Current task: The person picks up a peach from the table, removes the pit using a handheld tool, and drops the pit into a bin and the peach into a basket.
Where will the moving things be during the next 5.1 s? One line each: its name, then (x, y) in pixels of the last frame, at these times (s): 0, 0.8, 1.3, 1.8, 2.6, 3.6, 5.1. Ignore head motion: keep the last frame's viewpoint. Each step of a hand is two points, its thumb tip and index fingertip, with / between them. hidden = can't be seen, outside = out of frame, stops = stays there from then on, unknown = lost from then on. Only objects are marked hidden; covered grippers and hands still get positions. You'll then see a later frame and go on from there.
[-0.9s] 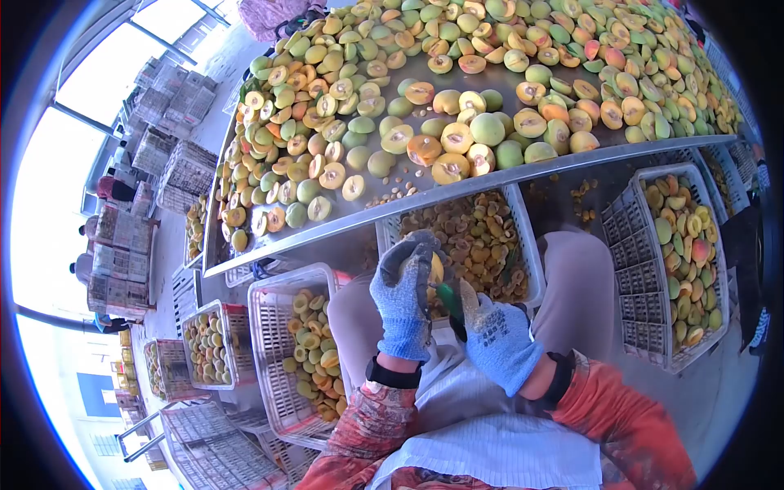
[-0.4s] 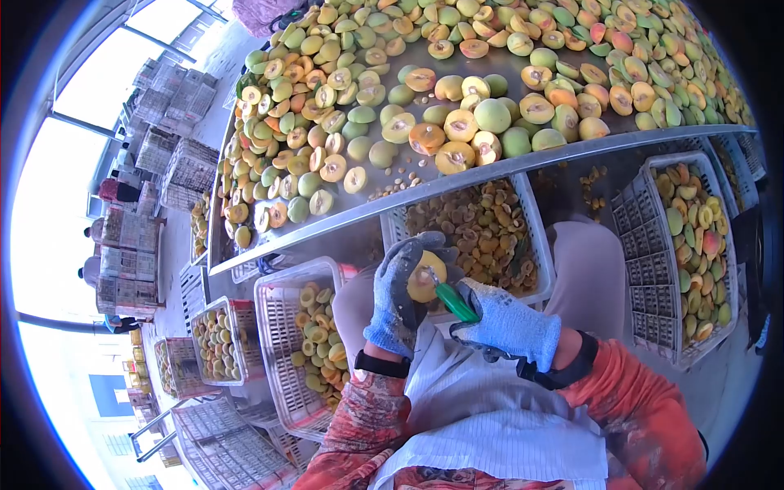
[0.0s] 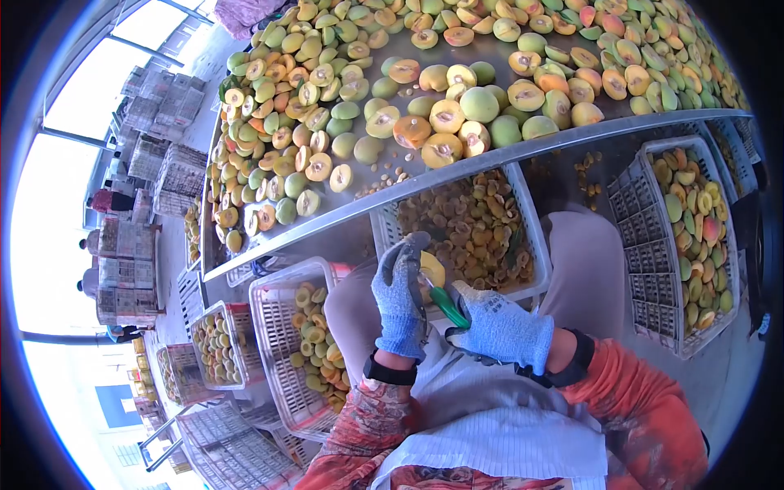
green-handled pitting tool: (446, 304) (458, 288) (457, 278) (455, 284) (453, 259) (454, 277) (460, 358)
yellow peach half: (430, 272) (439, 265) (437, 258) (435, 259) (424, 267) hidden hidden
yellow peach half: (307, 202) (307, 202) (307, 202) (307, 202) (307, 202) (307, 202) (416, 308)
left hand: (405, 253)/(411, 242) (435, 234)/(448, 231) (440, 227)/(451, 225) (438, 230)/(454, 233) (409, 253)/(424, 233) (273, 294)/(271, 288) (399, 280)/(419, 275)
right hand: (447, 328)/(445, 297) (457, 324)/(451, 305) (458, 315)/(454, 300) (453, 319)/(445, 302) (448, 281)/(447, 258) (452, 300)/(454, 261) (451, 325)/(439, 352)

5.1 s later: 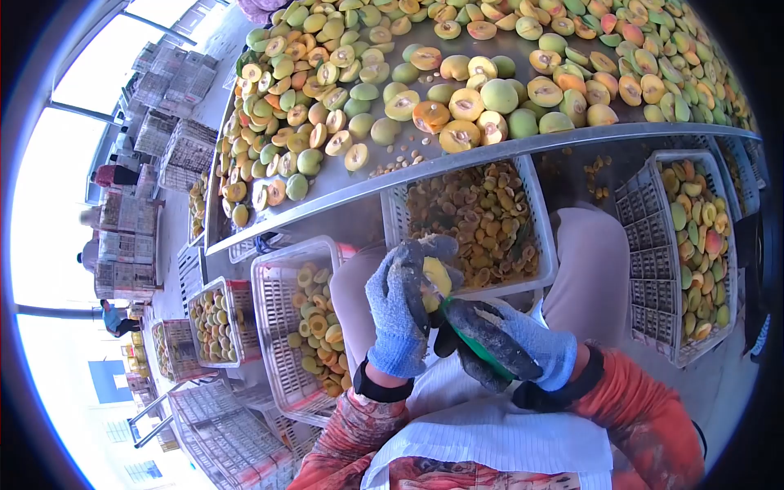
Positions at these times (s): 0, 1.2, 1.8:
green-handled pitting tool: (472, 337) (493, 244) (482, 250)
yellow peach half: (434, 281) (340, 263) hidden
left hand: (418, 253)/(436, 251) (326, 236)/(347, 235) (380, 152)/(362, 138)
right hand: (466, 302)/(450, 331) (489, 270)/(497, 241) (482, 269)/(490, 242)

